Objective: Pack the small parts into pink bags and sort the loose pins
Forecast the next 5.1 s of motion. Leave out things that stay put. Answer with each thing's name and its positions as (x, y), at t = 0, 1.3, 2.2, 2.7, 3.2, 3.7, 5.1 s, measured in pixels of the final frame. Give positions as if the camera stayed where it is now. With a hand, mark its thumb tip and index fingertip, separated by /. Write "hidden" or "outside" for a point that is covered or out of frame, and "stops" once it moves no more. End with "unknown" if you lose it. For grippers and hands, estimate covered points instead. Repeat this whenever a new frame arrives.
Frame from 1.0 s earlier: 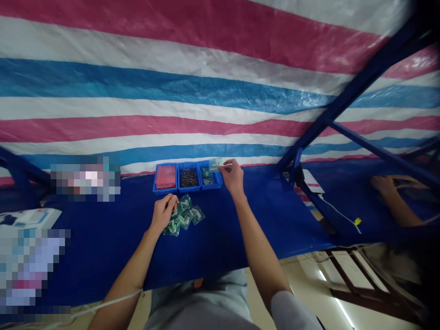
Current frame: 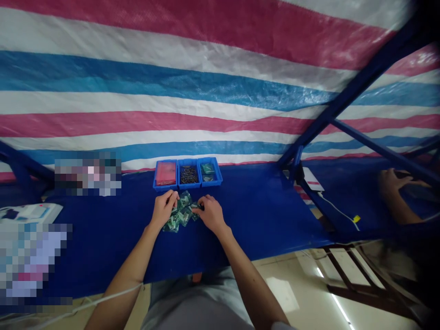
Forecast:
small clear bag of green parts: (195, 211) (185, 199) stops
left hand: (177, 194)/(178, 201) (182, 199)/(179, 207) (182, 200)/(178, 208) (183, 201)/(181, 206) (183, 200)/(178, 209) (176, 196)/(179, 209) (183, 201)/(179, 209)
right hand: (193, 209)/(198, 205) (188, 198)/(192, 203) (186, 201)/(194, 208) (187, 201)/(193, 209) (186, 201)/(192, 207) (189, 200)/(185, 195) (184, 205)/(185, 208)

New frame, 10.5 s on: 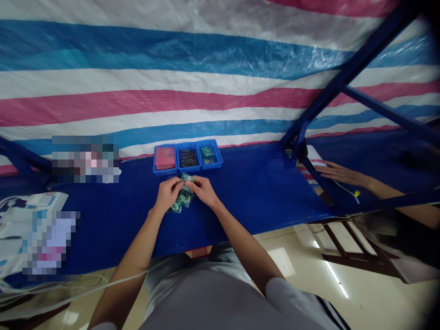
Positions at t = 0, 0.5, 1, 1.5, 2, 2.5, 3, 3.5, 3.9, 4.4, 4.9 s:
small clear bag of green parts: (187, 180) (187, 180) (187, 181) (188, 181) (187, 182) (187, 180) (189, 181) (188, 178) (187, 178) (197, 166) (207, 154)
left hand: (183, 183)/(181, 189) (183, 183)/(181, 189) (184, 184)/(181, 191) (185, 183)/(184, 185) (182, 182)/(181, 185) (184, 183)/(182, 185) (185, 183)/(184, 185) (184, 183)/(183, 184) (184, 182)/(182, 185) (177, 178)/(180, 183) (175, 176)/(178, 181)
right hand: (186, 183)/(191, 188) (186, 183)/(188, 188) (185, 185)/(190, 189) (185, 185)/(191, 190) (187, 183)/(189, 185) (186, 184)/(188, 184) (187, 183)/(191, 184) (187, 183)/(188, 183) (186, 183)/(187, 182) (200, 170)/(204, 168) (207, 168)/(205, 169)

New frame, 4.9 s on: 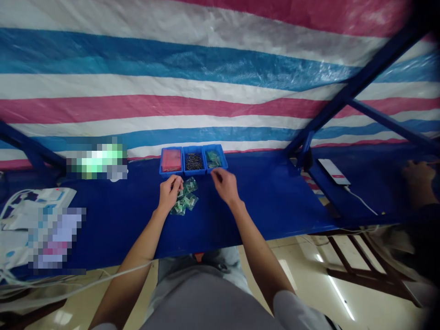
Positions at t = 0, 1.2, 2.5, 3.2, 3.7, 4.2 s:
small clear bag of green parts: (191, 201) (190, 183) stops
left hand: (181, 178)/(183, 184) (188, 184)/(187, 190) (190, 186)/(191, 190) (189, 186)/(186, 194) (188, 184)/(185, 192) (187, 185)/(182, 194)
right hand: (213, 172)/(211, 173) (192, 183)/(196, 189) (192, 185)/(197, 195) (192, 184)/(194, 195) (189, 186)/(192, 196) (188, 189)/(192, 197)

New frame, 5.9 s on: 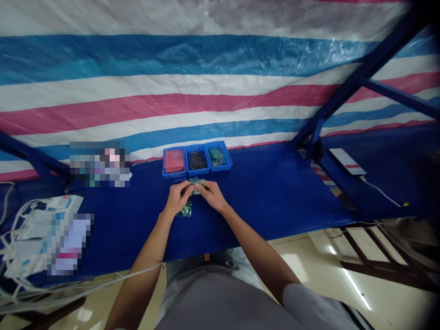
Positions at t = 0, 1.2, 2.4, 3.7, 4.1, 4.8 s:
left hand: (194, 187)/(192, 194) (192, 186)/(191, 193) (192, 185)/(191, 192) (190, 183)/(188, 195) (190, 183)/(187, 195) (190, 181)/(189, 182)
right hand: (196, 185)/(200, 194) (193, 189)/(194, 195) (192, 189)/(192, 193) (192, 187)/(196, 195) (197, 183)/(202, 190) (200, 180)/(203, 182)

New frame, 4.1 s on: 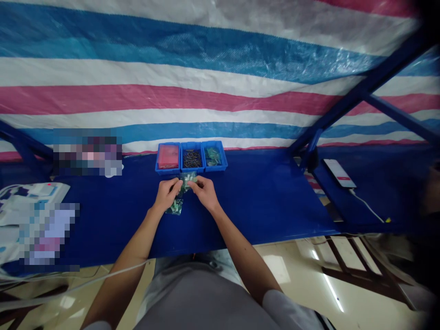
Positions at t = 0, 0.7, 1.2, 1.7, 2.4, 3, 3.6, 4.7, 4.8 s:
small clear bag of green parts: (189, 180) (188, 184) (191, 183) (203, 156) (211, 150) (212, 156) stops
left hand: (182, 182)/(178, 193) (182, 179)/(182, 180) (181, 178)/(182, 179) (180, 179)/(183, 179) (180, 179)/(183, 180) (181, 182)/(180, 188) (182, 181)/(178, 193) (185, 185)/(183, 192) (185, 185)/(182, 192)
right hand: (189, 182)/(194, 190) (193, 179)/(196, 181) (194, 179)/(196, 179) (208, 151)/(210, 153) (214, 144)/(217, 149) (179, 183)/(182, 183) (182, 186)/(184, 190) (186, 182)/(189, 188) (186, 182)/(188, 189)

